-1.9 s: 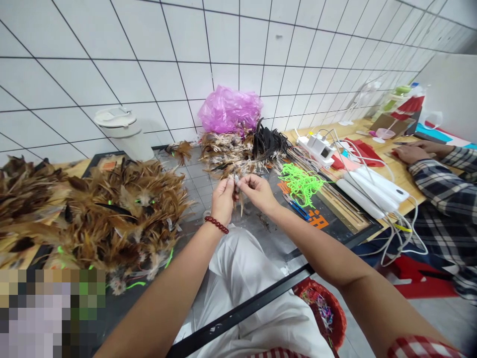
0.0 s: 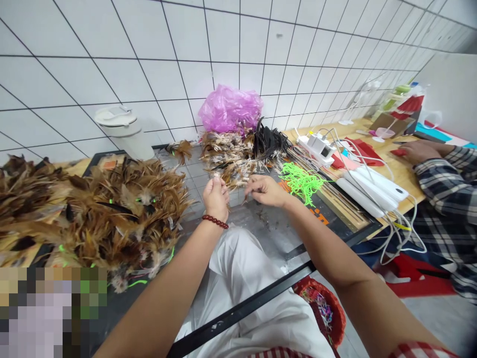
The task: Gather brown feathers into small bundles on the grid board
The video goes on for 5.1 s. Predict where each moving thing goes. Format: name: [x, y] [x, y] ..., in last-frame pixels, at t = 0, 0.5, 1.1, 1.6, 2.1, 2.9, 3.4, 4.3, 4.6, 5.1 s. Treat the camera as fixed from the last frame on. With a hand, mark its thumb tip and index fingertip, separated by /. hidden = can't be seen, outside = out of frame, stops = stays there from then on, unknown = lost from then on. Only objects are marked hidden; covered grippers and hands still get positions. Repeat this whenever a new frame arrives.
small brown feather bundle: [218, 184] [219, 184] [233, 185] [235, 186] [241, 187] [229, 184] [221, 183] stops
left hand: [218, 173]/[222, 184] [219, 173]/[223, 185] [235, 176]/[236, 185] [235, 175]/[237, 185] [248, 181]/[244, 192] [230, 175]/[232, 186] [221, 173]/[224, 185] stops
right hand: [254, 194]/[242, 197] [251, 187]/[253, 186] [239, 183]/[242, 190] [238, 183]/[244, 183] [248, 174]/[251, 179] [354, 279]/[360, 287] [253, 184]/[248, 184] [249, 179]/[240, 180] [259, 177]/[254, 175] [246, 195]/[245, 195]

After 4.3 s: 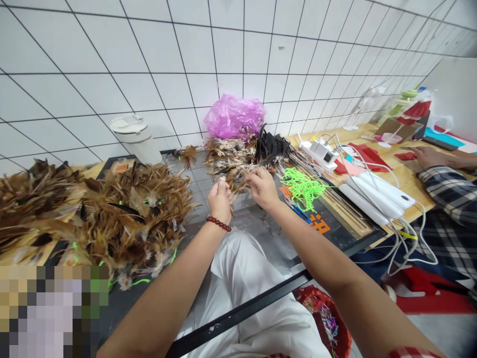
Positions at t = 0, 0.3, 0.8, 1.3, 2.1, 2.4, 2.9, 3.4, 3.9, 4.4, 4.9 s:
small brown feather bundle: [224, 189] [224, 189] [224, 189] [235, 189] [237, 190] [239, 190] [239, 190] [241, 193] [242, 192] [240, 195] [237, 197]
neon green cord: hidden hidden hidden hidden hidden hidden hidden hidden hidden [296, 181] [304, 171]
left hand: [225, 178]/[228, 188] [223, 178]/[226, 188] [224, 177]/[227, 188] [236, 179]/[237, 188] [241, 182]/[241, 188] [241, 182]/[239, 189] [243, 183]/[242, 194] [247, 187]/[245, 197] [250, 187]/[247, 197] [246, 184]/[243, 193] [244, 185]/[242, 192]
right hand: [251, 184]/[242, 184] [261, 181]/[255, 179] [247, 199]/[247, 199] [241, 186]/[244, 189] [237, 191]/[246, 189] [237, 192]/[245, 186] [243, 184]/[245, 184] [244, 187]/[245, 189] [243, 184]/[247, 189] [288, 177]/[285, 177] [307, 148]/[302, 149]

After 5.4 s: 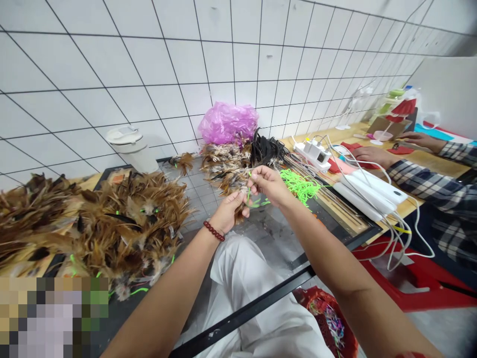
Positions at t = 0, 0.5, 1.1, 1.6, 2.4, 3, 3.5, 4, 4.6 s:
neon green cord: [251, 197] [242, 198] [242, 197] [246, 197] [247, 205] [246, 204] [247, 204] [241, 201] [238, 199]
left hand: [246, 191]/[244, 201] [230, 183]/[231, 193] [237, 187]/[237, 195] [238, 187]/[238, 195] [242, 190]/[241, 199] [242, 191]/[240, 201] [244, 193]/[243, 201] [239, 191]/[237, 201] [239, 193]/[237, 202]
right hand: [252, 175]/[254, 177] [242, 203]/[244, 201] [246, 195]/[249, 197] [248, 190]/[251, 192] [250, 195]/[249, 198] [248, 185]/[247, 182] [239, 189]/[242, 194] [251, 189]/[246, 191] [243, 202]/[245, 207]

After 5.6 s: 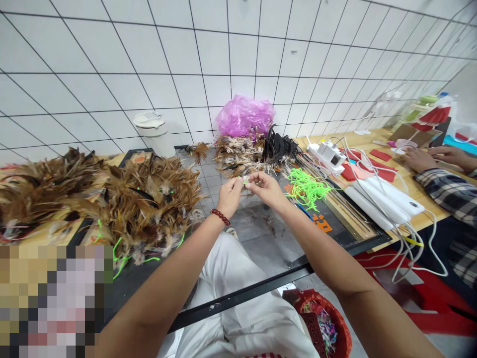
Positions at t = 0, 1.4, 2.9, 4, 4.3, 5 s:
small brown feather bundle: [242, 185] [245, 193] [250, 193] stops
neon green cord: [245, 183] [246, 183] [252, 187] [244, 188] [242, 189] [247, 195]
left hand: [242, 178]/[242, 190] [257, 191]/[253, 193] [252, 188]/[251, 196] [254, 188]/[252, 188] [252, 187]/[250, 188] [249, 188]/[250, 188]
right hand: [244, 186]/[246, 183] [259, 181]/[258, 183] [256, 185]/[247, 181] [255, 185]/[254, 184] [252, 189]/[252, 189] [251, 192]/[252, 190]

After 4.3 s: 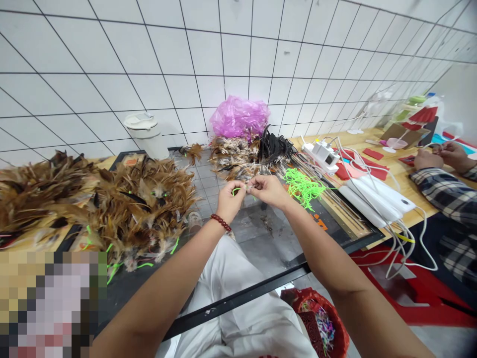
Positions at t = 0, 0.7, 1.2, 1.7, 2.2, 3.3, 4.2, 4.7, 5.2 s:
neon green cord: [237, 190] [243, 196] [244, 193] [242, 190] [240, 188] [237, 187] [236, 185] [239, 181] [217, 201]
left hand: [247, 188]/[246, 189] [245, 189]/[245, 189] [248, 190]/[247, 189] [250, 189]/[245, 189] [245, 185]/[240, 186] [240, 181]/[238, 182] [239, 178]/[236, 182] [237, 174]/[234, 177] [248, 177]/[249, 189]

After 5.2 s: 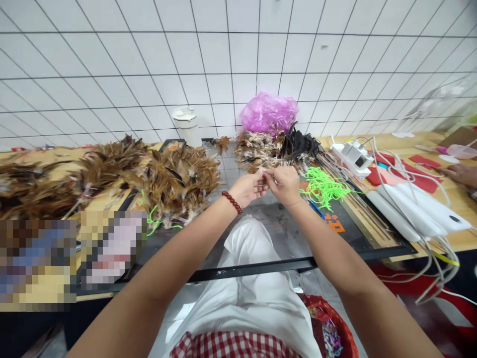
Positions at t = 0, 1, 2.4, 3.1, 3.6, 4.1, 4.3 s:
small brown feather bundle: [262, 182] [179, 216] [183, 221] stops
neon green cord: [238, 186] [184, 221] [188, 224] stops
small brown feather bundle: hidden [258, 175] [253, 179] [260, 182] [237, 178] [241, 178] [246, 178]
left hand: [268, 167]/[268, 179] [187, 224]/[177, 226] [253, 178]/[250, 174] [265, 184]/[264, 187] [241, 170]/[241, 175] [246, 172]/[245, 176] [249, 172]/[247, 176]
right hand: [266, 175]/[267, 177] [259, 185]/[256, 183] [269, 184]/[269, 186] [260, 176]/[261, 179] [265, 186]/[256, 179] [267, 185]/[260, 182] [265, 179]/[263, 182]

